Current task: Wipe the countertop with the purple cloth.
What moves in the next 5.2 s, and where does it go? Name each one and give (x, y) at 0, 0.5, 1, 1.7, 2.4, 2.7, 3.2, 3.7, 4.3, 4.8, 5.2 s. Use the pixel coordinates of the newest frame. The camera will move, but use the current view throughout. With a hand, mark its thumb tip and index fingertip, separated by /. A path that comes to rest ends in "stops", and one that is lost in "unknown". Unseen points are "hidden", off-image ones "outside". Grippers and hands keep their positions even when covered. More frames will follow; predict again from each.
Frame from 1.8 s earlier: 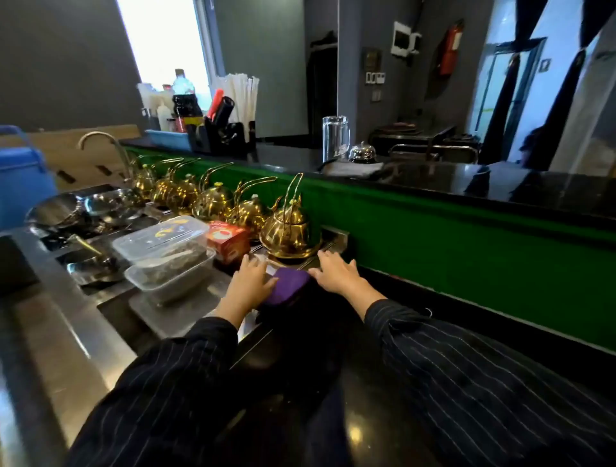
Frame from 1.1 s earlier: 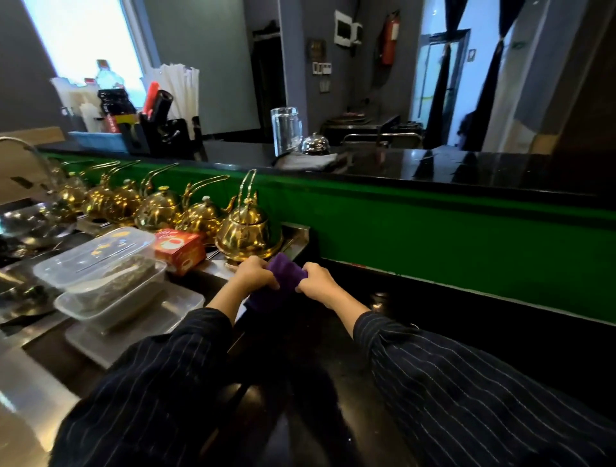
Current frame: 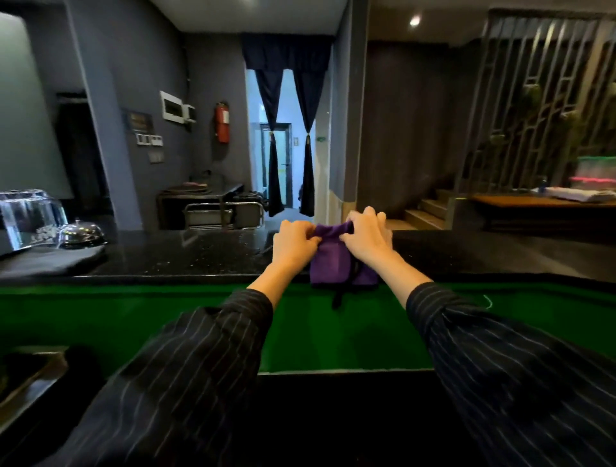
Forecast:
purple cloth: (339, 258) (343, 259) (336, 254) (281, 243) (290, 248) (255, 242) (234, 242) (249, 226) (230, 235) (202, 241) (202, 246)
left hand: (319, 239)/(315, 244) (282, 239)/(289, 236) (259, 269)/(256, 261) (259, 270)/(248, 267) (188, 267)/(184, 231) (186, 262)/(186, 237) (185, 261)/(182, 245) (172, 254)/(184, 250) (170, 254)/(185, 249) (168, 257)/(182, 250) (131, 261)/(140, 258)
right hand: (342, 235)/(348, 229) (288, 260)/(322, 246) (307, 248)/(311, 250) (267, 241)/(269, 235) (258, 246)/(267, 242) (242, 241)/(249, 238) (223, 241)/(226, 234) (249, 212)/(247, 217) (223, 227)/(226, 230) (196, 235)/(190, 245) (187, 243)/(194, 238)

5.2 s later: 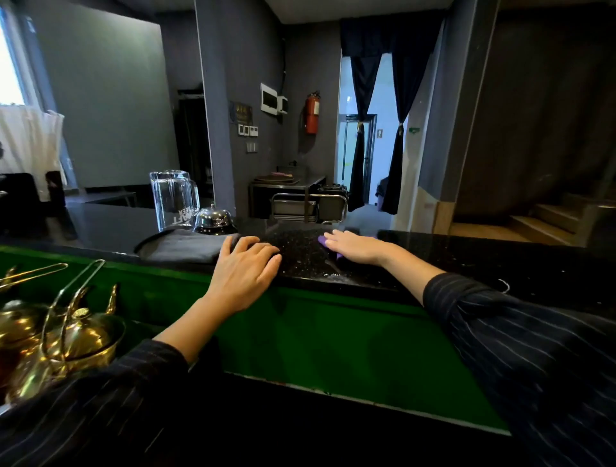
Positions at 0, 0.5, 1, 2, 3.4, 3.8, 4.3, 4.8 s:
purple cloth: (336, 245) (350, 245) (360, 251) (303, 260) (421, 250) (343, 244) (359, 235) (361, 249)
left hand: (278, 257)/(277, 253) (276, 257)/(280, 251) (271, 254)/(267, 260) (266, 267)/(256, 242) (352, 283)/(342, 259) (349, 285)/(344, 260) (335, 314)/(347, 260) (328, 321)/(342, 263)
right hand: (324, 240)/(325, 234) (328, 237)/(331, 229) (326, 244)/(334, 236) (292, 264)/(278, 254) (377, 238)/(391, 234) (341, 244)/(334, 232) (340, 231)/(344, 223) (359, 251)/(349, 239)

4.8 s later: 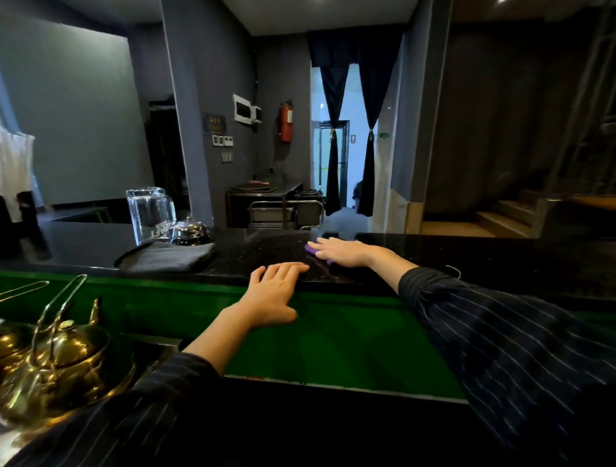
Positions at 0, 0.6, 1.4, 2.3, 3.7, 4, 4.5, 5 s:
purple cloth: (325, 250) (482, 273) (400, 248) (399, 249) (361, 265) (260, 266) (345, 264) (330, 239)
left hand: (295, 314)/(307, 263) (428, 295)/(412, 260) (445, 295)/(409, 265) (420, 295)/(406, 264) (195, 320)/(210, 263) (196, 319)/(209, 264) (206, 316)/(213, 265) (253, 260)/(257, 239)
right hand: (323, 252)/(315, 242) (456, 266)/(446, 255) (383, 250)/(379, 244) (387, 244)/(382, 239) (322, 257)/(342, 254) (229, 263)/(226, 252) (308, 255)/(328, 251) (298, 237)/(309, 229)

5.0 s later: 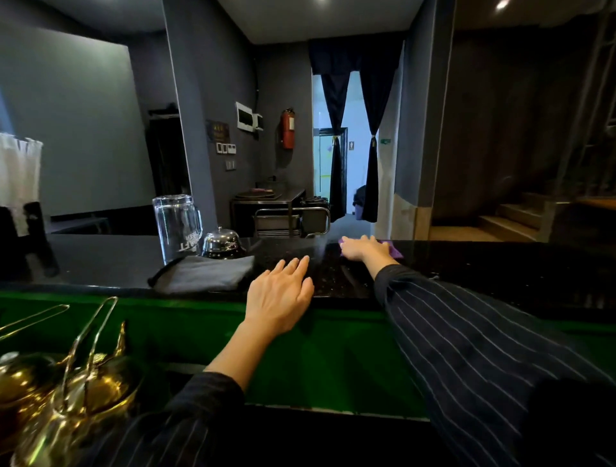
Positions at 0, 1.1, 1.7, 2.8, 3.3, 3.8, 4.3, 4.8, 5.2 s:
purple cloth: (375, 248) (475, 279) (601, 269) (540, 281) (599, 279) (550, 311) (541, 257) outside (527, 274)
left hand: (308, 275)/(307, 251) (430, 276)/(417, 276) (485, 279)/(466, 277) (490, 284)/(470, 277) (575, 277)/(562, 274) (541, 261)/(537, 262) (513, 275)/(510, 275) (504, 279)/(505, 284) (500, 276)/(500, 289)
right hand: (341, 247)/(349, 238) (429, 278)/(411, 265) (550, 264)/(556, 252) (505, 285)/(490, 265) (613, 231)/(607, 249) (541, 279)/(543, 248) (507, 257)/(505, 247) (600, 266)/(595, 257) (497, 279)/(476, 269)

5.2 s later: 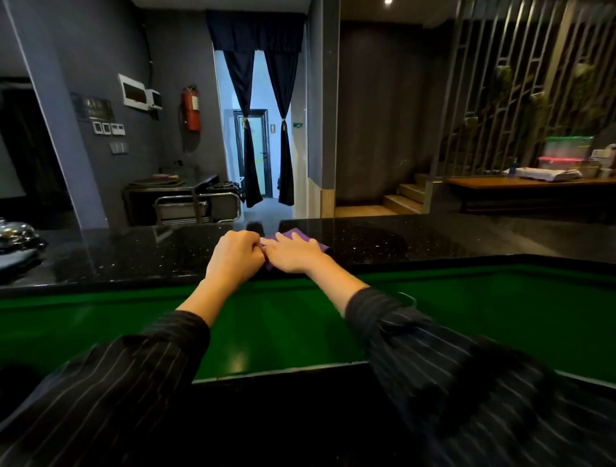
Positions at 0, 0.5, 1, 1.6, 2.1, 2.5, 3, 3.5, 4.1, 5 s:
purple cloth: (294, 245) (357, 227) (268, 237) (230, 242) (355, 241) (179, 251) (230, 241) (169, 233) (107, 246) (157, 274)
left hand: (252, 249)/(253, 259) (253, 250)/(265, 251) (253, 245)/(253, 253) (204, 268)/(195, 262) (124, 299)/(123, 261) (92, 322)/(100, 261) (36, 330)/(61, 273) (71, 329)/(74, 276) (37, 336)/(39, 263) (109, 316)/(109, 247)
right hand: (262, 251)/(260, 244) (331, 227)/(340, 221) (242, 245)/(239, 237) (198, 250)/(202, 239) (330, 238)/(363, 231) (135, 258)/(159, 243) (208, 239)/(221, 233) (132, 234)/(168, 227) (62, 257)/(81, 244) (121, 269)/(121, 261)

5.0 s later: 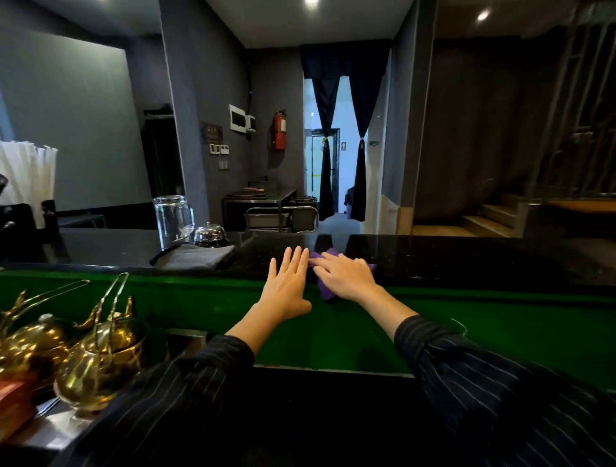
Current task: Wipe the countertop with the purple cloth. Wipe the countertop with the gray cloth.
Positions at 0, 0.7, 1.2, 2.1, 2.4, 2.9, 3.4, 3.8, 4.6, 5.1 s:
purple cloth: (337, 272) (468, 275) (532, 285) (523, 287) (538, 264) (392, 250) (426, 244) (377, 257) (231, 384) (113, 452)
left hand: (304, 301)/(304, 247) (375, 307)/(376, 263) (386, 300)/(378, 262) (390, 305)/(394, 258) (392, 309)/(396, 260) (385, 311)/(390, 261) (385, 312)/(390, 256) (378, 315)/(367, 261) (233, 378)/(233, 372) (95, 441)/(104, 432)
right hand: (316, 265)/(307, 259) (444, 266)/(439, 270) (514, 274)/(497, 267) (516, 274)/(497, 272) (510, 264)/(512, 255) (370, 252)/(370, 246) (403, 246)/(412, 238) (361, 256)/(355, 250) (233, 383)/(237, 332) (140, 439)/(142, 407)

